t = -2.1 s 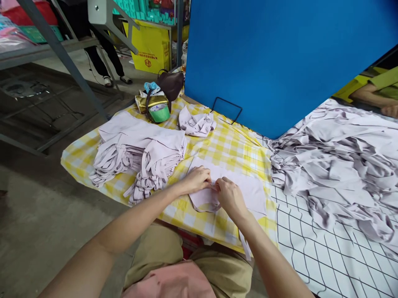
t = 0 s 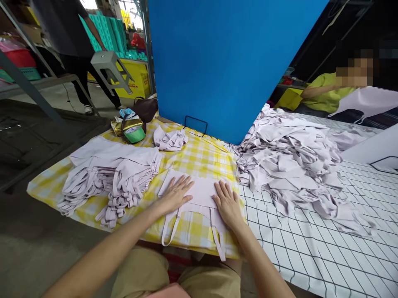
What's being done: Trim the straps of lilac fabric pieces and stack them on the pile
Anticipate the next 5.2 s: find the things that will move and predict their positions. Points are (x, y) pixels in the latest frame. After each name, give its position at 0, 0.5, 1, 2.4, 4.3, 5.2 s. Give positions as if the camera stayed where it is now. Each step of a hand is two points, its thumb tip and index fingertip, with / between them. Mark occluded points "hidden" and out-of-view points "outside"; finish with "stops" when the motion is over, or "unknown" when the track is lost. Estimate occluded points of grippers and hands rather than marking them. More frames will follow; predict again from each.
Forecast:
lilac fabric top with straps: (199, 193) (198, 193) (201, 190) (182, 230) (114, 154) (114, 154)
lilac fabric top with straps: hidden hidden hidden hidden (277, 163) (181, 217)
left hand: (190, 197)/(194, 183) (173, 176)/(168, 173) (176, 171)/(170, 172) (121, 191)/(130, 191) unknown
right hand: (216, 194)/(216, 183) (227, 190)/(231, 191) (228, 182)/(226, 184) (241, 229)/(235, 231) (287, 169)/(281, 169) (203, 218)/(201, 218)

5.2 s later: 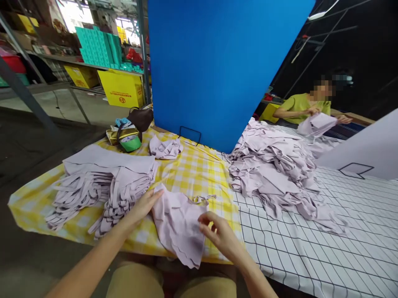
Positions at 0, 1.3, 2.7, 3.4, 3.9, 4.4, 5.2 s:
lilac fabric top with straps: (179, 223) (175, 219) (181, 223) (185, 208) (259, 205) (199, 237) (193, 205)
left hand: (166, 192)/(166, 191) (130, 233)/(146, 216) (156, 212)/(159, 213) (147, 151)/(153, 151) (91, 95)/(86, 107) (151, 186)/(143, 191) (165, 182)/(169, 173)
right hand: (201, 224)/(198, 224) (212, 232)/(211, 234) (197, 258)/(185, 255) (238, 229)/(235, 226) unknown

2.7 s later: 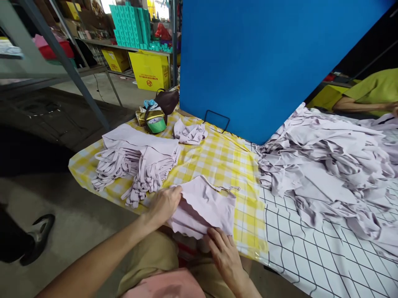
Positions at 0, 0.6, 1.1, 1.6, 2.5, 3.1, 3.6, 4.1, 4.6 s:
lilac fabric top with straps: (202, 209) (219, 197) hidden (233, 233) (215, 193) (216, 187) (216, 187) (215, 192) (219, 193)
left hand: (177, 193)/(180, 194) (174, 132)/(180, 132) (125, 50)/(119, 62) (176, 168)/(168, 172) (187, 167)/(192, 158) (213, 191)/(217, 178) (227, 214)/(233, 199) stops
right hand: (213, 244)/(201, 237) (272, 231)/(267, 227) unknown

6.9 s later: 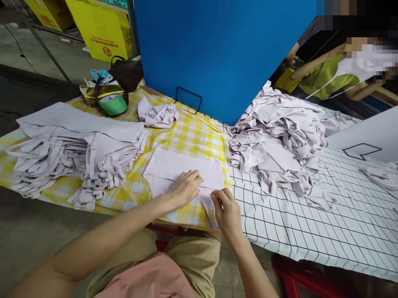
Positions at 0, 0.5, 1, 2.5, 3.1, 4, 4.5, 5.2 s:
lilac fabric top with straps: (185, 175) (184, 173) (184, 173) (186, 176) (181, 178) (170, 180) (170, 178) (166, 179)
left hand: (199, 188)/(202, 186) (200, 180)/(201, 182) (201, 180)/(201, 182) (188, 184)/(198, 179) (154, 190)/(166, 178) (139, 210)/(154, 204) (158, 238)/(156, 247) (146, 254)/(161, 249)
right hand: (214, 194)/(209, 197) (210, 183)/(206, 187) (210, 180)/(207, 184) (210, 250)/(210, 239) (146, 240)/(145, 243) (157, 253)/(152, 253) (149, 253)/(145, 269) (149, 252)/(141, 277)

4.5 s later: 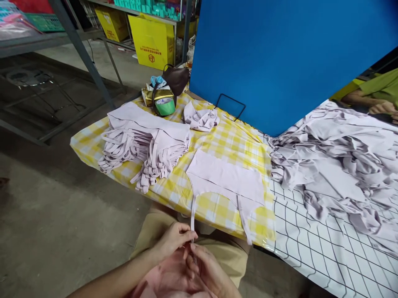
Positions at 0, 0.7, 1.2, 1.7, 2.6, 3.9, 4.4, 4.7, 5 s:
left hand: (198, 231)/(193, 240) (189, 243)/(202, 243) (199, 225)/(195, 238) (204, 219)/(191, 236) (212, 174)/(212, 176) stops
right hand: (191, 243)/(186, 257) (196, 242)/(188, 262) (208, 223)/(204, 218) (203, 217)/(197, 212) (221, 178)/(216, 178) (216, 176)/(215, 178) (219, 179)/(213, 180) stops

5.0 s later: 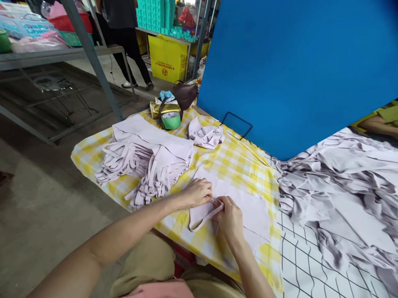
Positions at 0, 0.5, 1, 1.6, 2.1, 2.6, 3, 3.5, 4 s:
left hand: (212, 201)/(211, 201) (212, 201)/(209, 201) (210, 200)/(208, 201) (212, 200)/(209, 201) (206, 204)/(210, 203) (201, 177)/(198, 173) (205, 179)/(208, 173) (207, 198)/(215, 186) (243, 228)/(254, 224)
right hand: (221, 205)/(214, 202) (219, 203)/(213, 203) (216, 202)/(209, 201) (219, 207)/(210, 200) (215, 224)/(208, 224) (262, 207)/(268, 216) (263, 207)/(263, 203) (259, 249)/(254, 251) (250, 296)/(245, 293)

